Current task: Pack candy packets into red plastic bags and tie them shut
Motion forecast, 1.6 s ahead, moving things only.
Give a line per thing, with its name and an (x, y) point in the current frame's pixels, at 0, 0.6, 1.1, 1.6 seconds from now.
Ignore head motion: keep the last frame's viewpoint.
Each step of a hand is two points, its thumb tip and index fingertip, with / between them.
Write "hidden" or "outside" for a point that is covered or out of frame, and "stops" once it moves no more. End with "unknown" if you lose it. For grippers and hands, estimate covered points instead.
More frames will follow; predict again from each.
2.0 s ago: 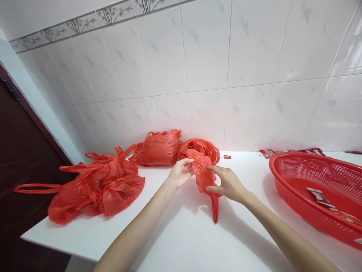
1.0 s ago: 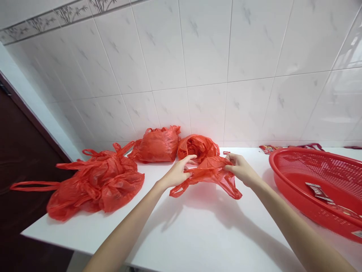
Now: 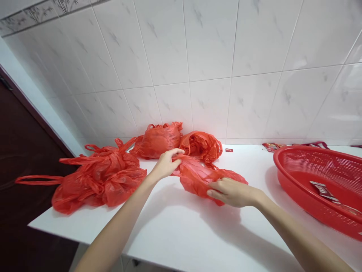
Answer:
red plastic bag: (205, 180) (210, 176) (206, 183) (215, 195)
left hand: (179, 160)/(184, 153) (199, 183)/(203, 192) (187, 187)/(186, 189) (189, 205)/(189, 202)
right hand: (210, 191)/(220, 199) (205, 198)/(225, 201) (214, 185)/(226, 193) (245, 198)/(230, 192)

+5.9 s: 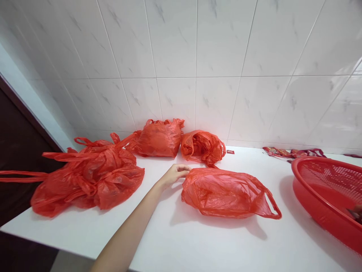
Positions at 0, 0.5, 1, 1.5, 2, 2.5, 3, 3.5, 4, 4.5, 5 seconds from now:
bunch of dark red candy packets: hidden hidden (288, 162) (216, 191) (214, 195) (214, 194) (213, 194) (214, 191) (216, 190) (212, 190) (215, 191)
left hand: (193, 173)/(192, 174) (193, 173)/(192, 173) (195, 170)/(193, 169) (193, 167)/(193, 165) (211, 205)/(214, 209) (203, 198)/(206, 201) (203, 203)/(209, 196) (206, 189)/(211, 179) (211, 190)/(213, 177) (210, 188)/(209, 175) (216, 190)/(213, 182)

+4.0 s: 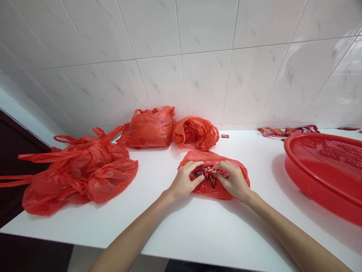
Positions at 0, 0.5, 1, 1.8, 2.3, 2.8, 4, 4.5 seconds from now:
left hand: (203, 176)/(205, 163) (202, 174)/(201, 162) (207, 175)/(205, 168) (210, 177)/(210, 173) (207, 171)/(211, 172) (208, 171)/(212, 176) (202, 182)/(207, 175) (203, 171)/(204, 163)
right hand: (217, 171)/(214, 173) (214, 178)/(206, 175) (211, 169)/(212, 177) (211, 169)/(213, 178) (210, 172)/(209, 175) (211, 170)/(213, 177) (216, 172)/(211, 166) (209, 173)/(209, 175)

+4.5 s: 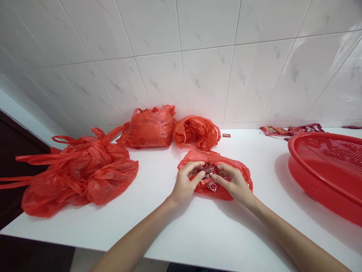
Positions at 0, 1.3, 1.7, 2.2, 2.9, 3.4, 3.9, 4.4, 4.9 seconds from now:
red plastic bag: (214, 175) (214, 175) (214, 175) (214, 176) (217, 178) (225, 174) (229, 227) (236, 210) (230, 200)
left hand: (205, 172)/(205, 164) (207, 172)/(205, 168) (205, 169)/(204, 165) (193, 176)/(202, 164) (191, 179)/(195, 163) (163, 130)/(162, 123) (229, 116)/(221, 87) (225, 97)/(224, 91) (219, 95)/(213, 98)
right hand: (211, 174)/(211, 176) (214, 170)/(213, 177) (216, 168)/(212, 174) (227, 165)/(223, 165) (252, 190)/(244, 171) (294, 110)/(289, 101) (256, 93)/(264, 83) (249, 127)/(230, 96) (230, 160)/(224, 155)

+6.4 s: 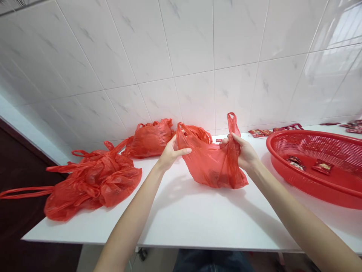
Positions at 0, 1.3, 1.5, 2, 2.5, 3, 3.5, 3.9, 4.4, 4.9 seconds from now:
red plastic bag: (214, 162) (199, 165) (200, 167) (199, 174) (196, 180) (195, 181) (195, 181) (196, 181) (196, 175) (200, 175)
left hand: (193, 149)/(191, 134) (190, 134)/(186, 139) (195, 138)/(193, 142) (196, 145)/(194, 140) (196, 157)/(194, 164) (195, 147)/(194, 158) (191, 151)/(192, 159) (182, 161)/(182, 158) (183, 147)/(182, 141) (194, 136)/(191, 128)
right hand: (228, 131)/(232, 138) (196, 137)/(202, 145) (195, 147)/(198, 149) (200, 156)/(196, 156) (200, 155)/(195, 153) (204, 156)/(195, 151) (208, 154)/(209, 160) (221, 176)/(226, 182) (220, 161)/(222, 162) (199, 132)/(192, 122)

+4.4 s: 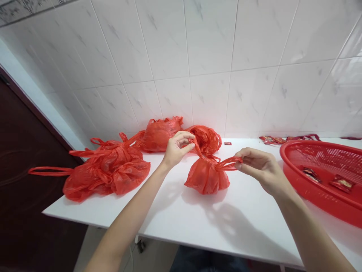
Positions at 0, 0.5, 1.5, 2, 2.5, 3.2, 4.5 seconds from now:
red plastic bag: (207, 176) (212, 177) (214, 185) (208, 192) (208, 191) (206, 193) hidden
left hand: (195, 147)/(194, 142) (210, 137)/(207, 129) (217, 164)/(219, 161) (215, 168)/(216, 166) (213, 166)/(215, 160) (217, 178)/(209, 180) unknown
right hand: (235, 165)/(236, 166) (215, 134)/(209, 124) (222, 132)/(221, 125) (222, 143)/(223, 136) (225, 135)/(224, 131) (223, 141)/(224, 139) (249, 192)/(246, 196)

